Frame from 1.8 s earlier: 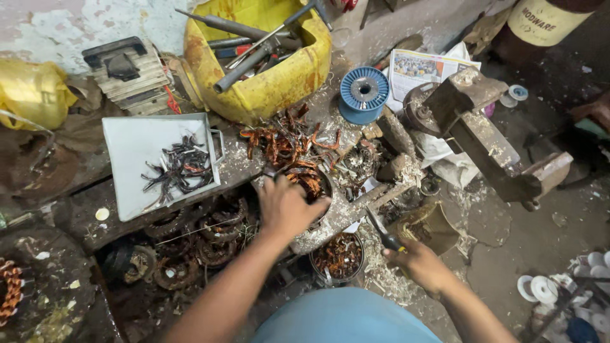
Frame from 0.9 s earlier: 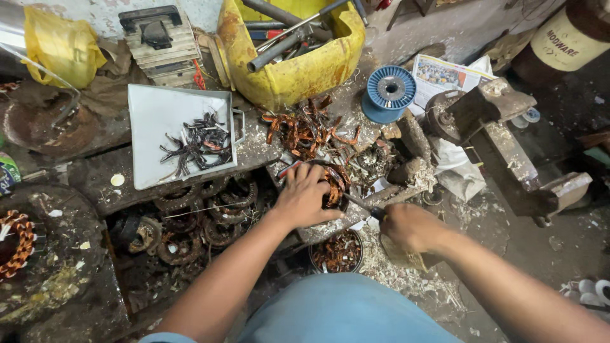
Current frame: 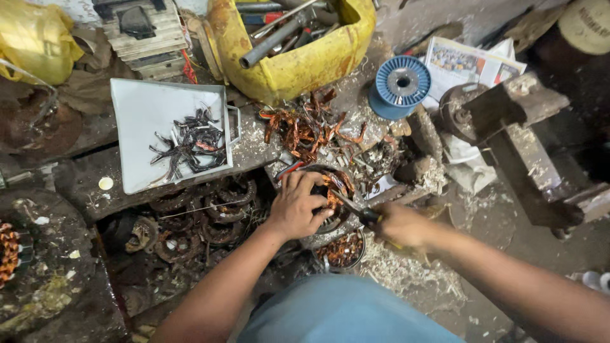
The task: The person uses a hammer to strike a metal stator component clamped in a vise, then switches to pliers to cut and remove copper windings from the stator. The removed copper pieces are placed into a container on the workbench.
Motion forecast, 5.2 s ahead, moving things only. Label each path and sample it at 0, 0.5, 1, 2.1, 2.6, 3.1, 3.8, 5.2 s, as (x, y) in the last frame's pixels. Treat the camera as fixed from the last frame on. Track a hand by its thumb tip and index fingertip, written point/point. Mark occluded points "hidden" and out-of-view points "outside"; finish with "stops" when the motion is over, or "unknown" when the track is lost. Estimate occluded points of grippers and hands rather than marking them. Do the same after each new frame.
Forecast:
yellow-handled pliers: (363, 213) (360, 223) (372, 244) (357, 252) (371, 239) (387, 237) (382, 217) (405, 240)
bundle of copper windings: (334, 191) (343, 200) (342, 193) (317, 186) (255, 111) (262, 117) (263, 130) (263, 130)
left hand: (329, 218)/(320, 210) (342, 233)/(318, 203) (337, 204)/(321, 201) (300, 172)/(299, 167) (251, 103)/(248, 108) (250, 134)/(243, 117) (327, 195)/(313, 163) (185, 169)/(173, 168)
right hand: (380, 238)/(371, 227) (375, 233)/(366, 223) (399, 277)/(381, 257) (367, 285)/(350, 261) (383, 274)/(372, 255) (391, 262)/(388, 249) (403, 236)/(394, 230) (410, 255)/(404, 236)

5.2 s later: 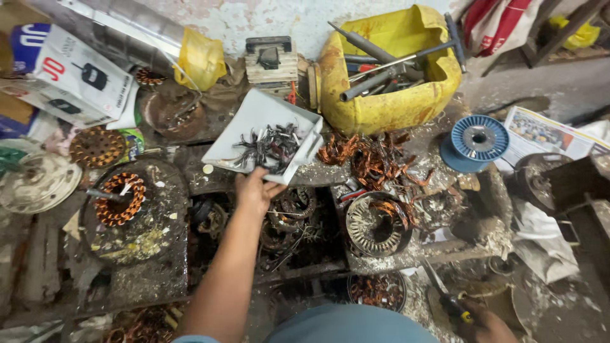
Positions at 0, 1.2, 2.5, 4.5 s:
yellow-handled pliers: (448, 300) outside hidden hidden
white square tray with handle: (265, 136) outside outside (563, 142)
heap of black wire scraps: (269, 149) outside hidden hidden
left hand: (264, 167)/(254, 165) outside outside outside
right hand: (451, 317)/(448, 295) outside outside unknown

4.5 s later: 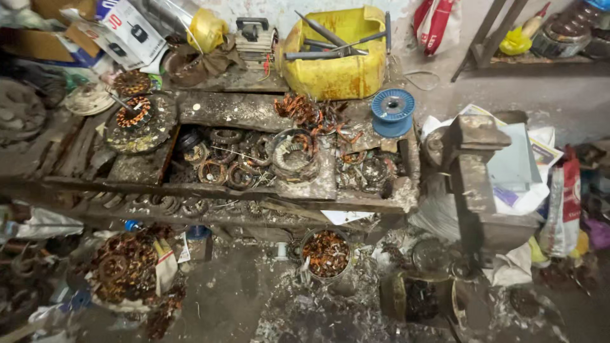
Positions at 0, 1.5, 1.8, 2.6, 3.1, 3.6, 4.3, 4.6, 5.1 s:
yellow-handled pliers: hidden (346, 167) (342, 176) (359, 185) (348, 185) (343, 176) (347, 177) (361, 180) (338, 174)
round metal stator: (295, 154) (324, 168) (322, 169) (322, 168) (319, 165) (324, 163) (337, 164) (331, 158) (329, 156)
left hand: (248, 317)/(242, 319) (319, 160)/(333, 139) (319, 159)/(334, 141) (315, 161)/(334, 140) (319, 162)/(332, 139) (324, 147)/(322, 144) (330, 136)/(331, 137) (330, 136)/(327, 138) (325, 134)/(325, 143)

